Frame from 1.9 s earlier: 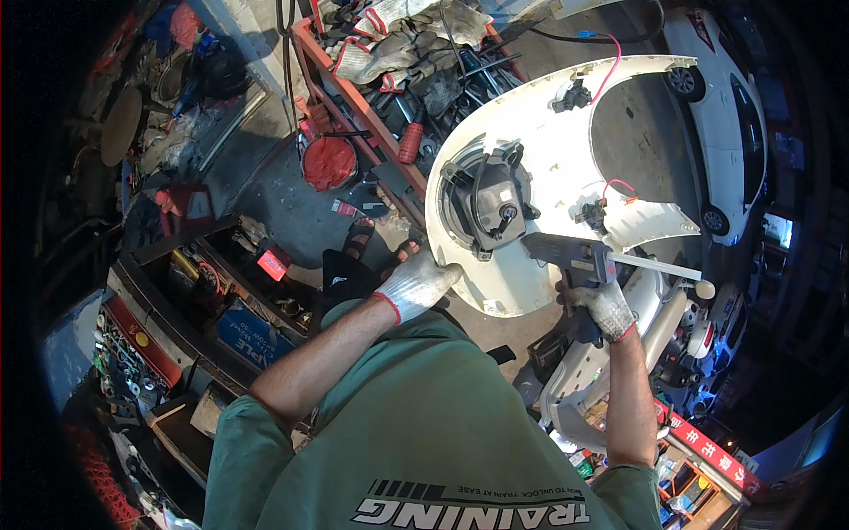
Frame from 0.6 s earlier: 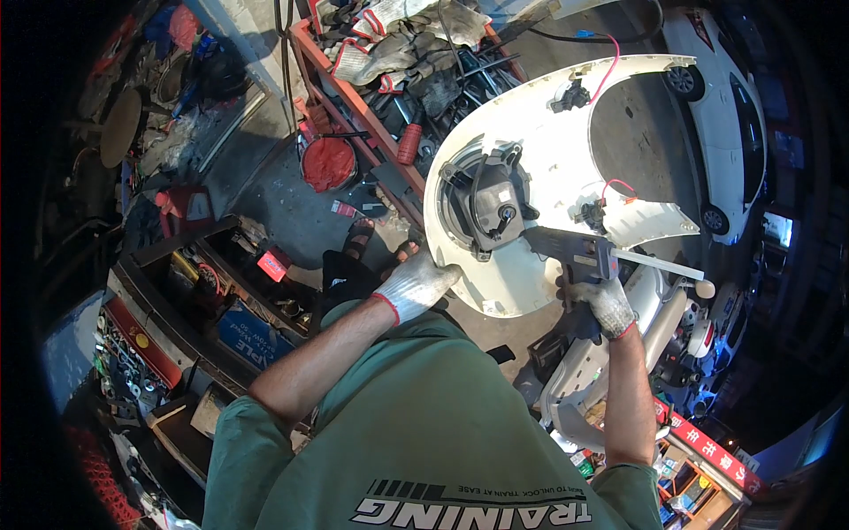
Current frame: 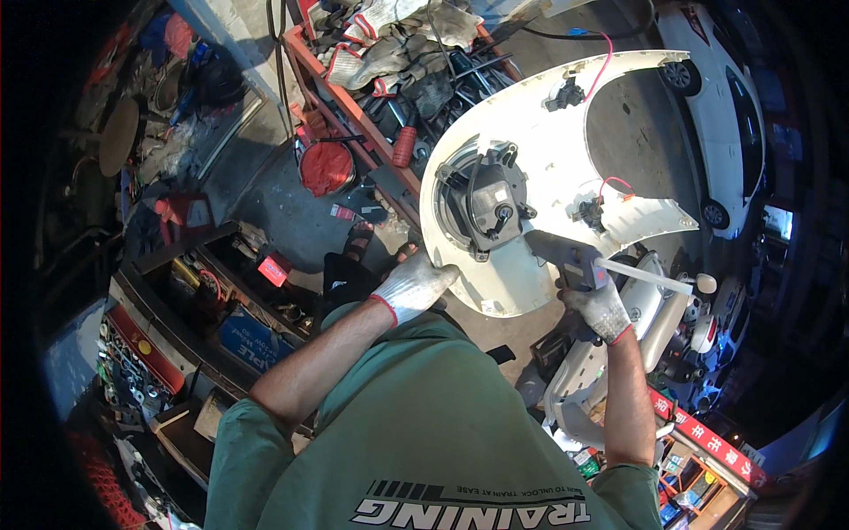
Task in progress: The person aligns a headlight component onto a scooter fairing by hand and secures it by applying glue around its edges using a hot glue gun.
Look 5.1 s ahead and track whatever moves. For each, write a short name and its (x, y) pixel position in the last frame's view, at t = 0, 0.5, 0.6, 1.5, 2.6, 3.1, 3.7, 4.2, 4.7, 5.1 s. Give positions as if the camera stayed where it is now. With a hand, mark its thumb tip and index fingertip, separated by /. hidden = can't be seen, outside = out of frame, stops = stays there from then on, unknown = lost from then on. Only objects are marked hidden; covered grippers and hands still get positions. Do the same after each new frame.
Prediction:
blue hot glue gun: (573, 258) (566, 267) (571, 263) (607, 268) (604, 272) (602, 277) (602, 271) stops
white scooter fairing with headlight: (544, 172) (544, 171) (545, 171) (548, 169) (564, 180) (544, 162) stops
left hand: (457, 272)/(454, 263) (452, 273)/(450, 258) (453, 271)/(452, 258) (453, 270)/(446, 259) (471, 202)/(459, 162) (484, 167)/(462, 146) (482, 174)/(467, 152) (458, 171)/(453, 152) (447, 177)/(430, 143) (456, 190)/(452, 169)
right hand: (566, 297)/(567, 273) (566, 302)/(572, 269) (568, 301)/(575, 268) (589, 295)/(582, 281) (597, 295)/(585, 266) (593, 297)/(582, 272) (591, 293)/(580, 268) stops

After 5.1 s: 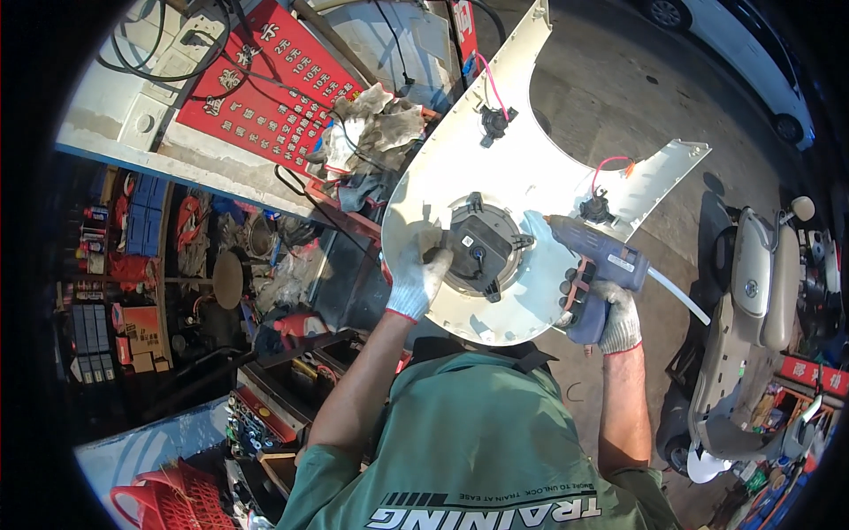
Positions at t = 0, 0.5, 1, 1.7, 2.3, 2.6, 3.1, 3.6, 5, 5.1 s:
blue hot glue gun: (605, 257) (588, 247) (573, 239) (578, 241) (582, 241) (583, 242) (582, 244) (581, 244) (581, 229) (587, 227)
left hand: (443, 252)/(438, 237) (481, 271)/(480, 264) (482, 257)/(465, 212) (475, 229)/(473, 195) (483, 223)/(470, 196) (483, 222)/(460, 204) (486, 218)/(469, 199) (483, 217)/(467, 204) (462, 236)/(465, 205) (471, 245)/(486, 221)
right hand: (595, 286)/(582, 266) (584, 276)/(570, 255) (565, 268)/(555, 244) (571, 269)/(558, 247) (575, 271)/(562, 247) (576, 272)/(563, 250) (577, 274)/(564, 250) (575, 274)/(562, 250) (577, 258)/(562, 233) (583, 257)/(568, 233)

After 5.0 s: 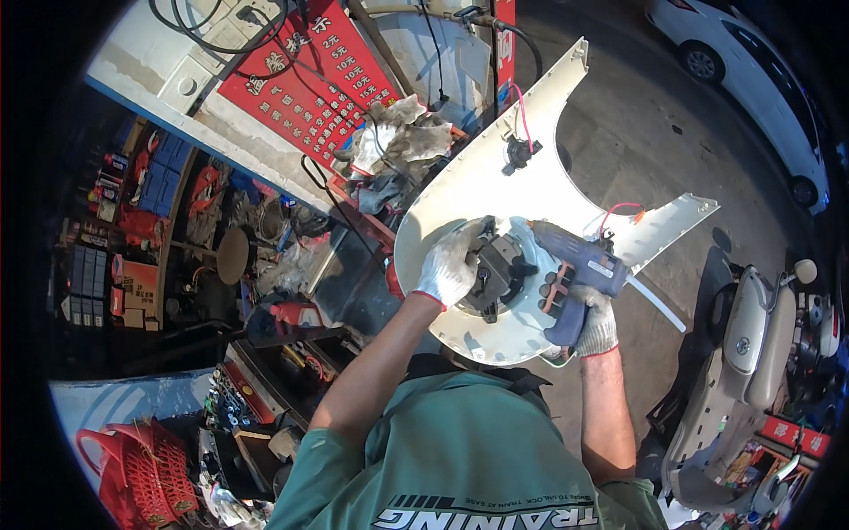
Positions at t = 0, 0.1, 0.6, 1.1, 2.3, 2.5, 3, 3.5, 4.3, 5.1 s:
blue hot glue gun: (585, 265) (591, 265) (566, 253) (547, 254) (558, 260) stops
left hand: (472, 255)/(480, 226) (479, 265)/(497, 244) (492, 275)/(500, 246) (412, 238)/(398, 201) (497, 253)/(487, 229) (502, 250)/(490, 225) (503, 252)/(488, 234) (502, 244)/(487, 241) (497, 242)/(483, 235) (495, 240)/(481, 238)
right hand: (577, 291)/(566, 266) (582, 291)/(571, 268) (554, 279)/(544, 259) (538, 281)/(528, 262) (545, 286)/(538, 260) stops

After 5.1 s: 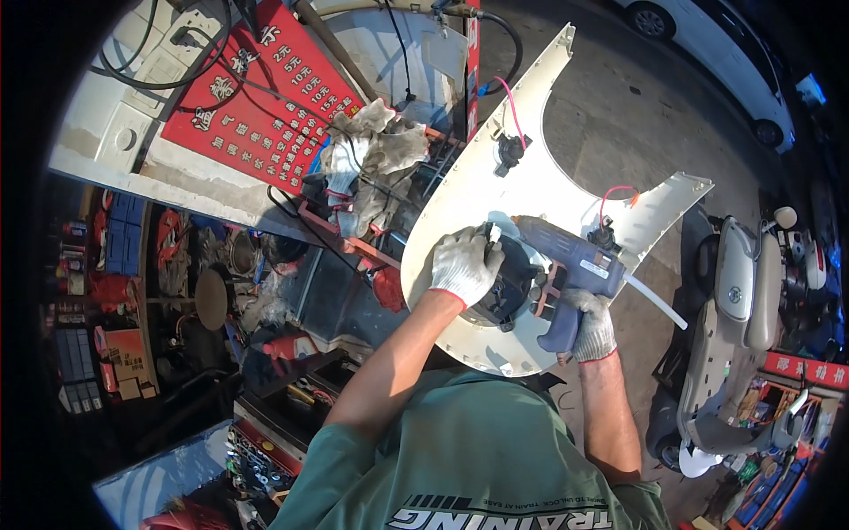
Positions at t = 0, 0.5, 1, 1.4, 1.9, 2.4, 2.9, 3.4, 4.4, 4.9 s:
blue hot glue gun: (580, 264) (555, 255) (544, 249) (542, 250) (546, 248) (554, 239) (546, 227) stops
left hand: (499, 249)/(482, 247) (424, 267)/(415, 249) (423, 274)/(424, 263) stops
right hand: (569, 296)/(558, 267) (546, 282)/(531, 253) (530, 273)/(525, 246) (528, 276)/(521, 250) (531, 275)/(522, 247) (555, 278)/(543, 249) (548, 262)/(539, 239) (539, 261)/(532, 257) (542, 266)/(533, 253) (541, 266)/(536, 249)

